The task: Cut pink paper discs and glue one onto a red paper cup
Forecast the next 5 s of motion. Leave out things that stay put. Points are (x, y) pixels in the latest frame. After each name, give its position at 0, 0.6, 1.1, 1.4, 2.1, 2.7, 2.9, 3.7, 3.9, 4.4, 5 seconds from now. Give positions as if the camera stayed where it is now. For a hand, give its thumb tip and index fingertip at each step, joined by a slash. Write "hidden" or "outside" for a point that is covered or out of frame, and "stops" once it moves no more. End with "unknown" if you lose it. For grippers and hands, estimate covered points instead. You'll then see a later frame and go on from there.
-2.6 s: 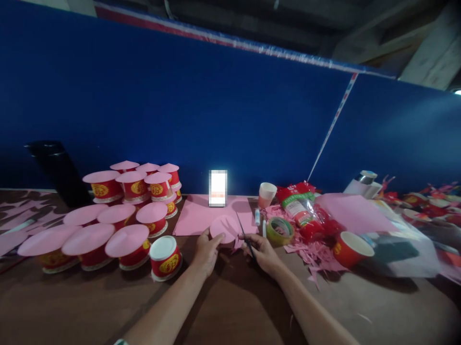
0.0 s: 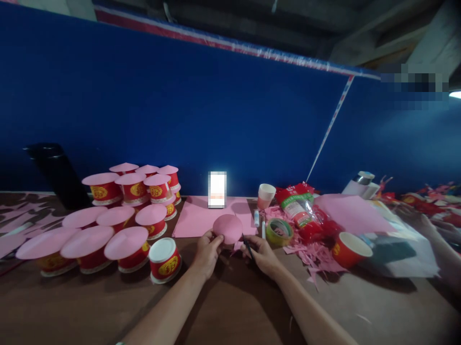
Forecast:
right hand: (241, 247)/(238, 240) (241, 247)/(238, 241) (241, 247)/(238, 240) (241, 247)/(238, 242) (243, 244)/(254, 247) (246, 238)/(252, 243) (246, 237)/(252, 241) (245, 240)/(250, 236) (244, 241)/(245, 233) stops

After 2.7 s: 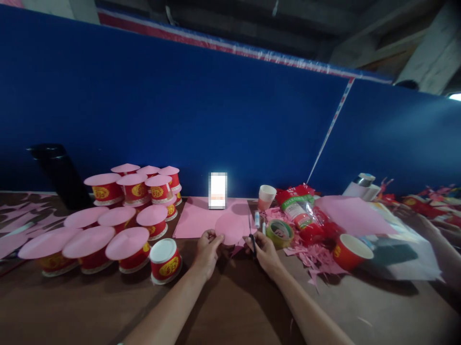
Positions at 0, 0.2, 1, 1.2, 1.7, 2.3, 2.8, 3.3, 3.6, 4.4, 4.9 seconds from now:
right hand: (246, 239)/(253, 244) (247, 238)/(253, 243) (245, 241)/(251, 237) (245, 242)/(246, 234) (244, 243)/(245, 236) (244, 243)/(244, 236) (244, 242)/(245, 237) (246, 240)/(258, 241) stops

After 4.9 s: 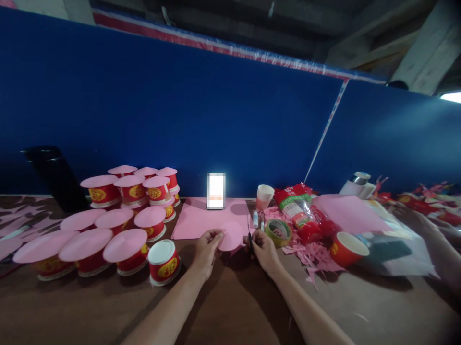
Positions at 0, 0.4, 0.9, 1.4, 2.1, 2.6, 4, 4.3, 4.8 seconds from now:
pink paper disc: (230, 236) (228, 235) (228, 233) (226, 231) (225, 229) (222, 228) (224, 229) (225, 230) (226, 235)
right hand: (247, 238)/(254, 242) (246, 239)/(252, 241) (247, 240)/(251, 241) (246, 241)/(251, 241) (246, 241)/(250, 241) (246, 241)/(249, 240) (245, 241)/(247, 233) stops

